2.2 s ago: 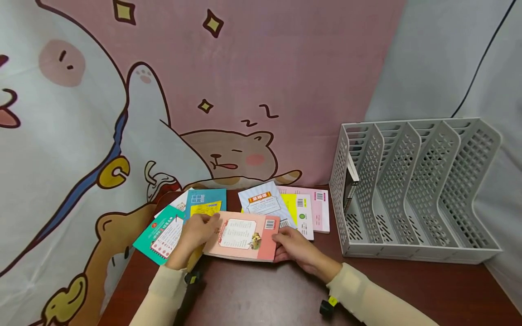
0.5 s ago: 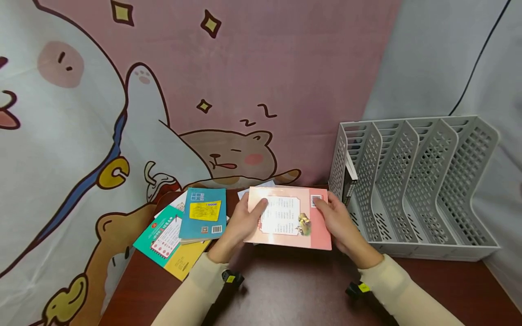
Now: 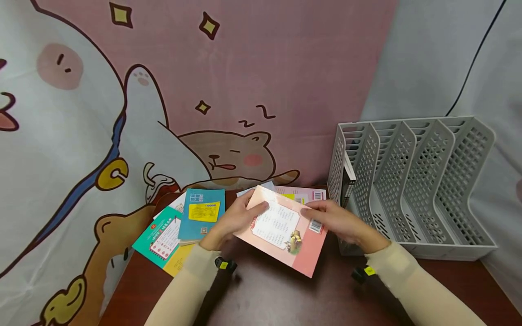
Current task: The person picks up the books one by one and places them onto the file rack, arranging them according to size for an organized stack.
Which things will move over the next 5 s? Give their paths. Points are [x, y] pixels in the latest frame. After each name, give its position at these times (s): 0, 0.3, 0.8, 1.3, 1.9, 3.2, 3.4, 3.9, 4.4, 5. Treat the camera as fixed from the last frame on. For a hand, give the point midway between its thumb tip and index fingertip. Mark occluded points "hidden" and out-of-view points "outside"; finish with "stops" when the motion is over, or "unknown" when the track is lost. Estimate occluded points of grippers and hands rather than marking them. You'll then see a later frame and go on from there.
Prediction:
salmon pink book: [282, 230] [285, 239] [286, 224] [284, 205] [287, 201] [296, 214] [298, 213] [312, 206] [341, 204] [381, 203]
left hand: [272, 200] [277, 206] [263, 194] [276, 194] [289, 203] [295, 215] [295, 215] [297, 221] [299, 226] [317, 232]
right hand: [302, 215] [297, 224] [301, 213] [305, 201] [306, 198] [307, 181] [311, 181] [324, 180] [354, 181] [398, 177]

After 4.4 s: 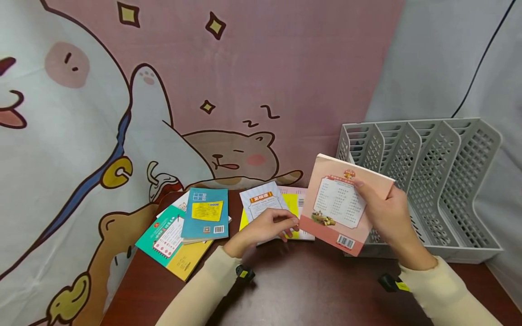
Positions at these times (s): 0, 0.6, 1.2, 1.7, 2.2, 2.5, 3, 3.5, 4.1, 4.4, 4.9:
salmon pink book: [345, 205] [385, 204] [412, 197] [434, 190] [440, 177] [444, 169] [408, 171] [399, 172] [393, 176] [389, 183] [385, 183]
left hand: [303, 226] [321, 232] [343, 229] [352, 226] stops
right hand: [359, 182] [403, 179] [436, 170] [466, 162] unknown

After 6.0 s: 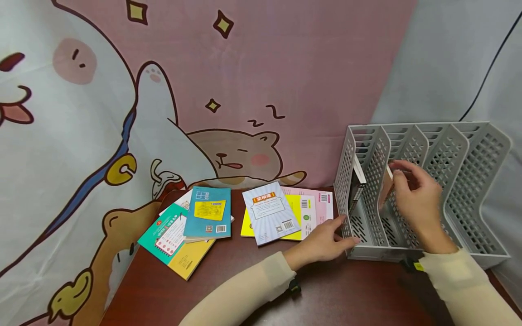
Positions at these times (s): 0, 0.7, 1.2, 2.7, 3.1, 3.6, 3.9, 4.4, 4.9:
salmon pink book: [386, 187] [387, 186] [401, 182] stops
white book with orange title: [272, 213] [272, 213] [272, 213] [272, 213] [272, 213] [271, 214] [270, 210] [280, 204] [291, 204]
left hand: [356, 228] [340, 221] [321, 210] [254, 197] [250, 197] [252, 196] [252, 191] [261, 183] [275, 179]
right hand: [400, 165] [405, 174] [359, 188] [302, 223] [299, 220] [297, 220] [299, 219] [299, 207] [309, 200]

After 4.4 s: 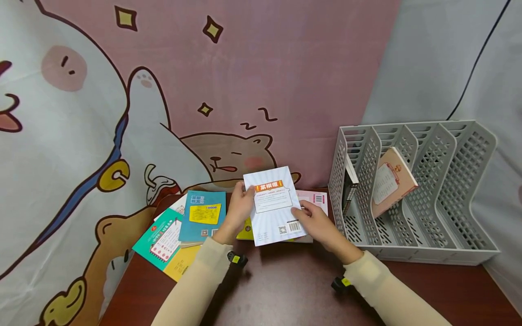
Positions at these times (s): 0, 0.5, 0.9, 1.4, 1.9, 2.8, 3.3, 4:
white book with orange title: [274, 206] [285, 205] [291, 200] [295, 193] [293, 196] [297, 202] [300, 206] [304, 209]
left hand: [255, 185] [268, 181] [276, 184] [287, 190] [292, 199] [294, 204] [297, 209] [300, 210]
right hand: [293, 209] [303, 201] [308, 199] [312, 193] [311, 195] [313, 181] [312, 175] [319, 178]

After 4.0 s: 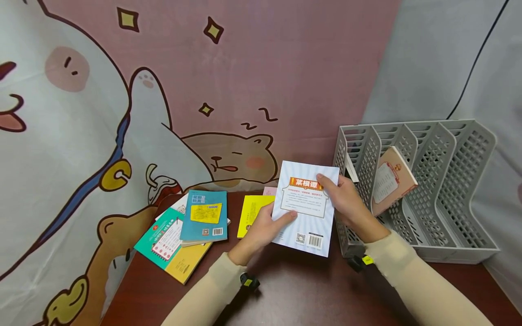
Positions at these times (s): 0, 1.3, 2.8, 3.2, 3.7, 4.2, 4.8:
white book with orange title: [304, 208] [375, 207] [433, 188] [433, 182] [417, 173] [404, 171] [405, 168]
left hand: [300, 209] [322, 228] [351, 228] stops
right hand: [319, 177] [399, 183] [462, 169] [463, 166] [442, 164] [424, 160] [425, 159]

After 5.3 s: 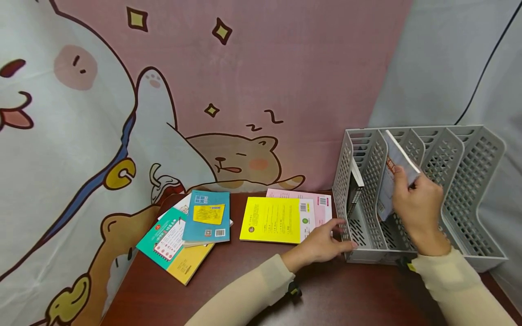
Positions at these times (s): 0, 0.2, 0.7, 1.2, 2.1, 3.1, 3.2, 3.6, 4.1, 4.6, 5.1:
white book with orange title: [395, 176] [392, 178] [388, 185] [387, 187] [384, 191] [398, 185] stops
left hand: [355, 235] [355, 235] [355, 235] [355, 235] [354, 234] [300, 208] [292, 207] [268, 205] [255, 208] [253, 208] [255, 199]
right hand: [406, 174] [399, 178] [393, 179] [390, 177] [400, 177] [321, 210] [317, 211] [312, 216] stops

